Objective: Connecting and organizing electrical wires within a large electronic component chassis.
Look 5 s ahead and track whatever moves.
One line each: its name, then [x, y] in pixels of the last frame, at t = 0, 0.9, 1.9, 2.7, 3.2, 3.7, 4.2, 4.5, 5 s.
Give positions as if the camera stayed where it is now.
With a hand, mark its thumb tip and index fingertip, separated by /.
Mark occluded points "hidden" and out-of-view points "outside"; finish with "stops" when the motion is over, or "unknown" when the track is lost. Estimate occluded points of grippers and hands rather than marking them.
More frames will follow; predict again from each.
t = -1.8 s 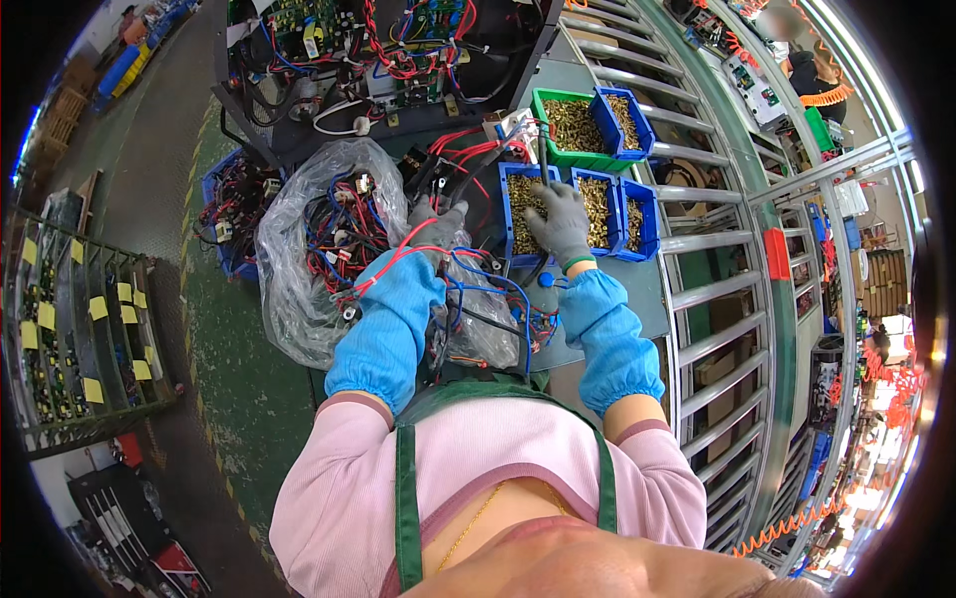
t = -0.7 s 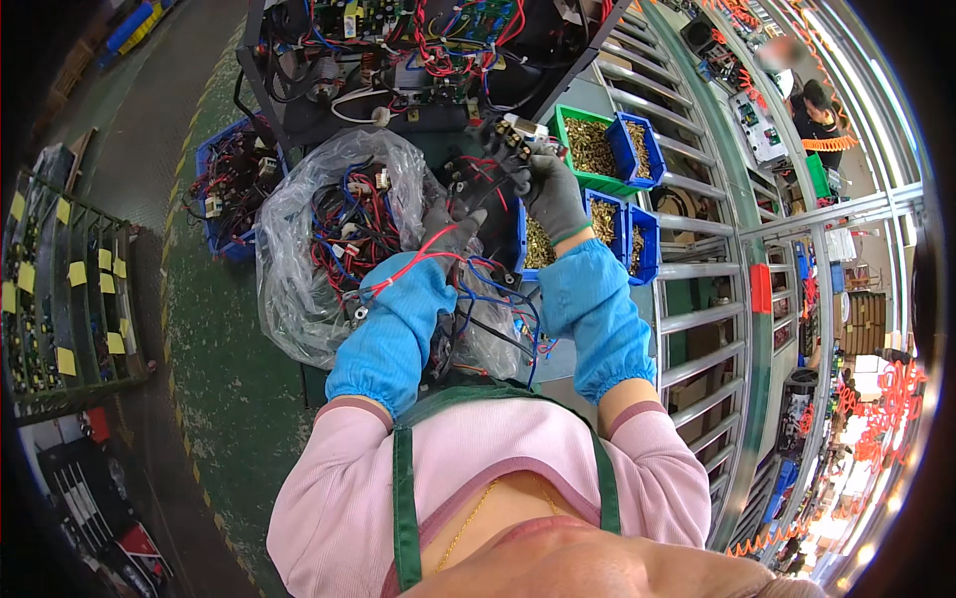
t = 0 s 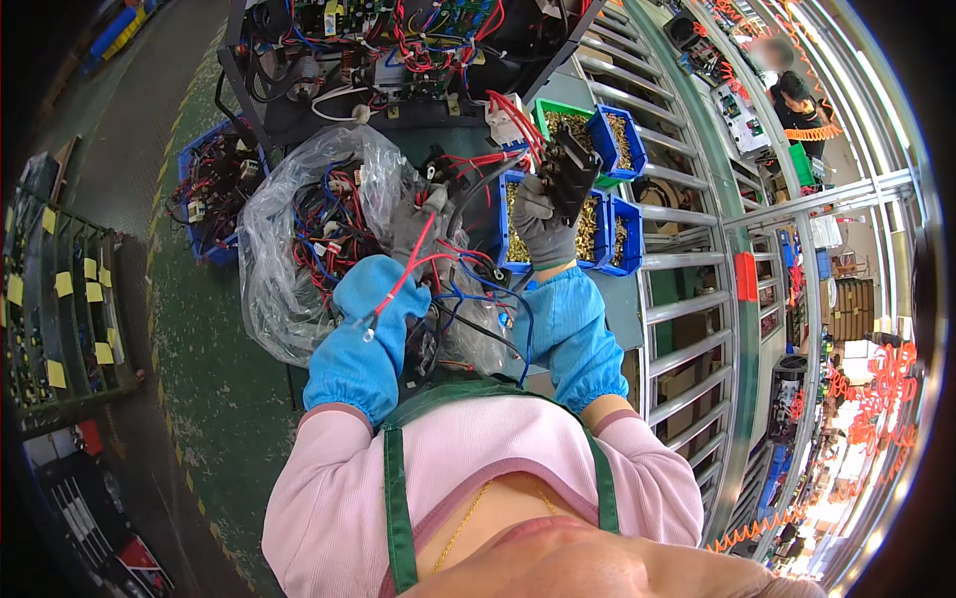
black terminal block wired to a small transformer: [566, 172] [515, 217] [536, 245] [526, 255] [532, 261] [555, 270] [574, 298] [595, 318] [564, 345]
pair of loose red wires: hidden hidden hidden hidden [447, 234] [428, 241] [401, 271] [390, 266] [335, 184]
thick red, blue and black cable bundle: [436, 269] [460, 288] [454, 319] [450, 315] [450, 313] [445, 287] [435, 305] stops
left hand: [450, 191]/[449, 198] [518, 234]/[523, 208] [506, 245]/[509, 229] [502, 255]/[502, 235] [469, 234]/[483, 233] [387, 183]/[425, 168] [354, 224]/[378, 216] [359, 242]/[377, 245] [273, 193]/[304, 181]
right hand: [561, 177]/[552, 169] [533, 211]/[523, 197] [570, 251]/[549, 178] [559, 263]/[544, 195] [564, 269]/[548, 206] [586, 280]/[576, 216] [610, 312]/[608, 245] [626, 337]/[636, 271] [591, 360]/[587, 299]

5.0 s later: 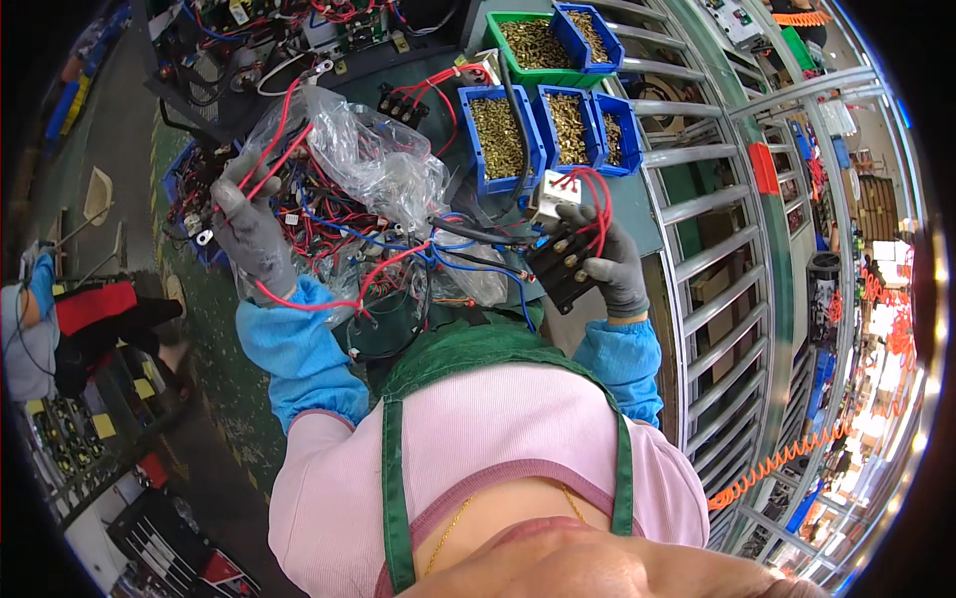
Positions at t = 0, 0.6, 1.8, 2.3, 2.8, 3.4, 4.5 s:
black terminal block wired to a small transformer: [569, 259] [527, 267] [532, 261] [559, 263] [485, 195] [442, 229] [442, 242]
pair of loose red wires: [273, 154] [462, 44] [526, 48] stops
thick red, blue and black cable bundle: [421, 248] [422, 289] stops
clear plastic bag of wire harnesses: [341, 194] [341, 194] [341, 194] [326, 195] [327, 192] [308, 210] [308, 210]
left hand: [217, 184]/[251, 161] [445, 9]/[462, 21] [472, 113]/[470, 96] [362, 256]/[363, 243] [321, 225]/[317, 206] [287, 328]/[248, 308] [455, 405]/[458, 388]
right hand: [594, 270]/[580, 203] [528, 300]/[516, 251] [545, 292]/[527, 243] [580, 281]/[571, 227] [477, 232]/[457, 175] [422, 254]/[419, 210] [442, 344]/[436, 334]

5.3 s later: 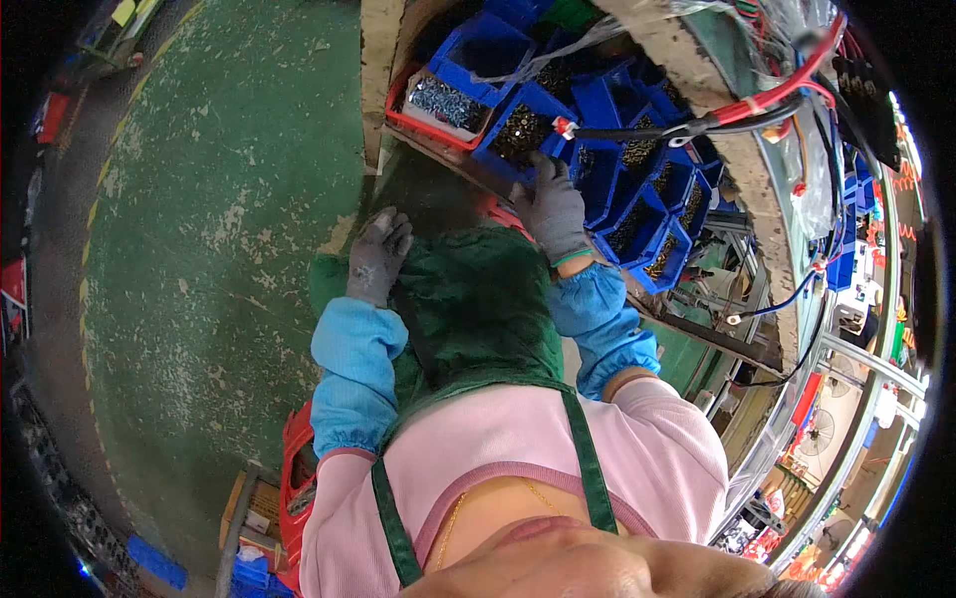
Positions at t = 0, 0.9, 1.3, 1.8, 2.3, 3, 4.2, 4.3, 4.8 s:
black terminal block wired to a small transformer: [862, 102] [862, 102] [862, 102] [862, 102] [862, 102] [862, 102] [815, 102] [809, 99] [801, 99]
blue bin of dark screws: [523, 135] [497, 250] [675, 431] [882, 293] [860, 128] [793, 88] [848, 96] stops
left hand: [383, 215]/[392, 209] [339, 307]/[352, 301] [343, 260]/[351, 257] [543, 101]/[546, 127] [535, 100]/[527, 134] [513, 122]/[486, 165] [764, 17]/[756, 1] [766, 17]/outside [767, 1]/outside
right hand: [518, 185]/[540, 157] [527, 271]/[539, 254] [700, 434]/[704, 412] [888, 320]/[885, 318] [871, 145]/[871, 149] [815, 114]/[810, 105] [817, 136]/[823, 64] stops

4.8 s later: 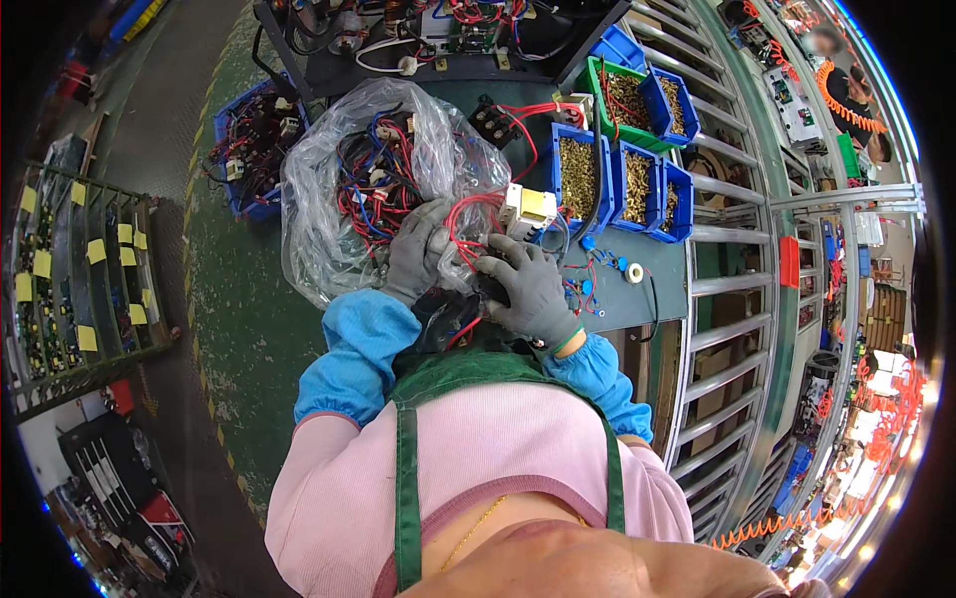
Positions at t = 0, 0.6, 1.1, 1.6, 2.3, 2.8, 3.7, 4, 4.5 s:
clear plastic bag of wire harnesses: [381, 187] [379, 184] [410, 196] stops
left hand: [447, 232]/[446, 207] [443, 229]/[444, 208] [416, 54]/[420, 45] [417, 16]/[419, 10] [423, 18]/[426, 7] [428, 15]/[431, 13] [428, 15]/[427, 15] [428, 16]/[423, 18] [369, 51]/[377, 38]
right hand: [495, 302]/[482, 262] [496, 301]/[483, 260] [500, 299]/[490, 254] [511, 162]/[504, 135] [465, 52]/[475, 9] [471, 67]/[477, 25] [474, 40]/[488, 7] [493, 9]/outside [511, 172]/[498, 149]

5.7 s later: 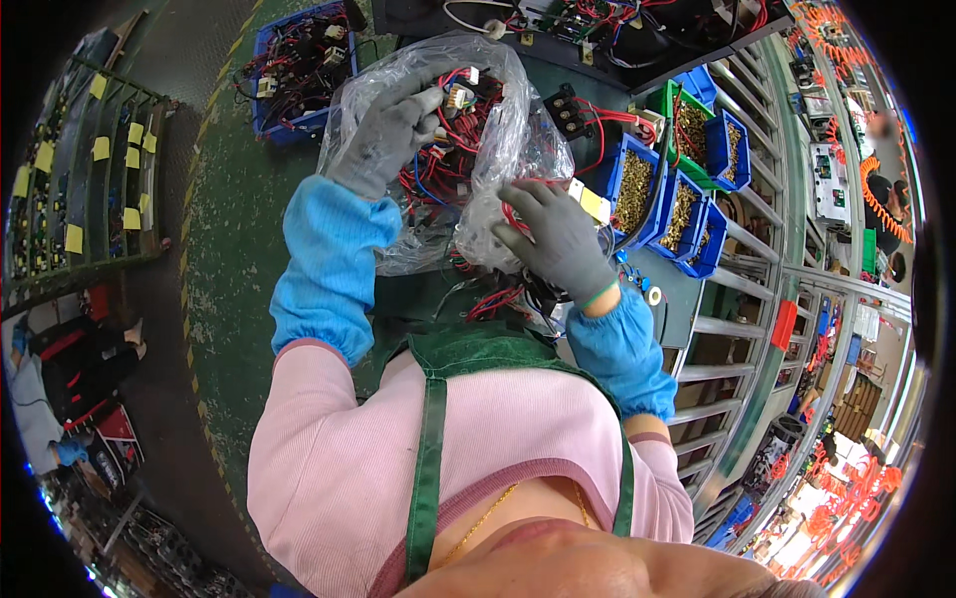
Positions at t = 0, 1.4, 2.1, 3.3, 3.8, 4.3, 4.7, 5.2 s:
multicolour wire harness with ferrite coil: hidden [530, 150] [481, 202] [573, 108] [577, 115] [458, 145] [441, 152] hidden
red and black lead with white connector: hidden [346, 98] [358, 187] [354, 187] [345, 191] [343, 199] [356, 191] [356, 191]
left hand: [435, 94]/[450, 72] [320, 135]/[338, 123] [364, 166]/[378, 156] [347, 168]/[350, 138] [345, 175]/[345, 143] [349, 180]/[351, 149] [349, 185]/[365, 150] [474, 124]/[480, 102]
right hand: [497, 235]/[501, 198] [572, 153]/[554, 146] [521, 208]/[511, 199] [613, 120]/[596, 102] [614, 128]/[600, 109] [482, 170]/[471, 138] [463, 153]/[447, 132] [497, 97]/[509, 90]

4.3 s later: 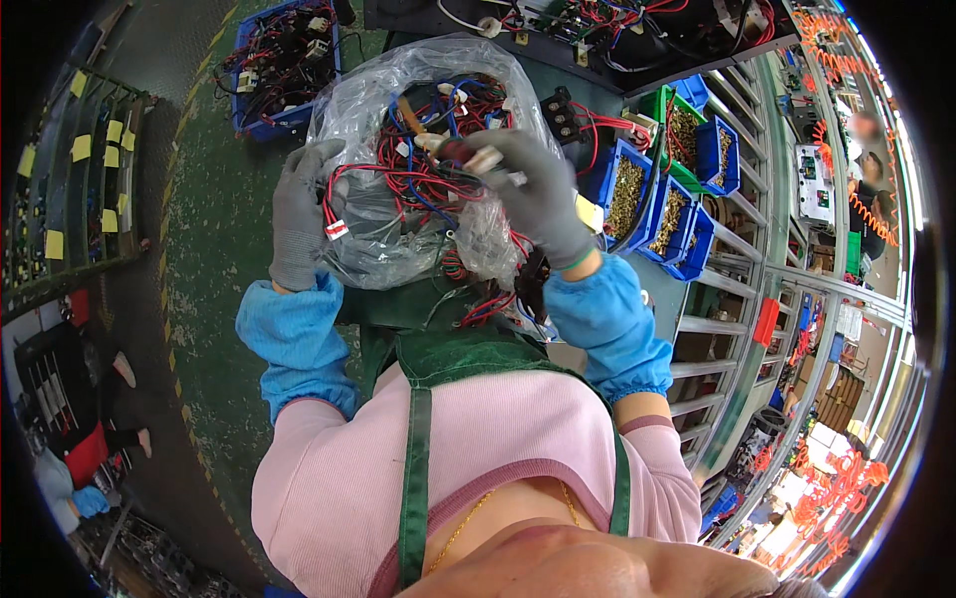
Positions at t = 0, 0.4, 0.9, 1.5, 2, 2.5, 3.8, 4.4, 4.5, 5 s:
multicolour wire harness with ferrite coil: [457, 151] [435, 154] hidden hidden hidden hidden hidden hidden hidden hidden
red and green toroid coil with leads: hidden hidden [491, 88] [613, 56] [600, 44] [684, 109] [701, 122] [576, 87] [559, 89] [552, 115]
left hand: [338, 184]/[341, 150] [338, 189]/[356, 153] [470, 126]/[476, 102] [459, 123]/[462, 100] [549, 118]/[565, 91] [470, 109]/[487, 92] [439, 126]/[455, 116] [485, 209]/[484, 195] [491, 207]/[487, 193] [501, 219]/[509, 195]
right hand: [481, 177]/[471, 143] [458, 156]/[442, 133] [491, 96]/[503, 89] [653, 77]/[636, 60] [666, 76]/[645, 51] [749, 164]/[731, 139] [770, 159]/[741, 159] [542, 173]/[562, 83] [520, 178]/[546, 81] [530, 177]/[551, 100]

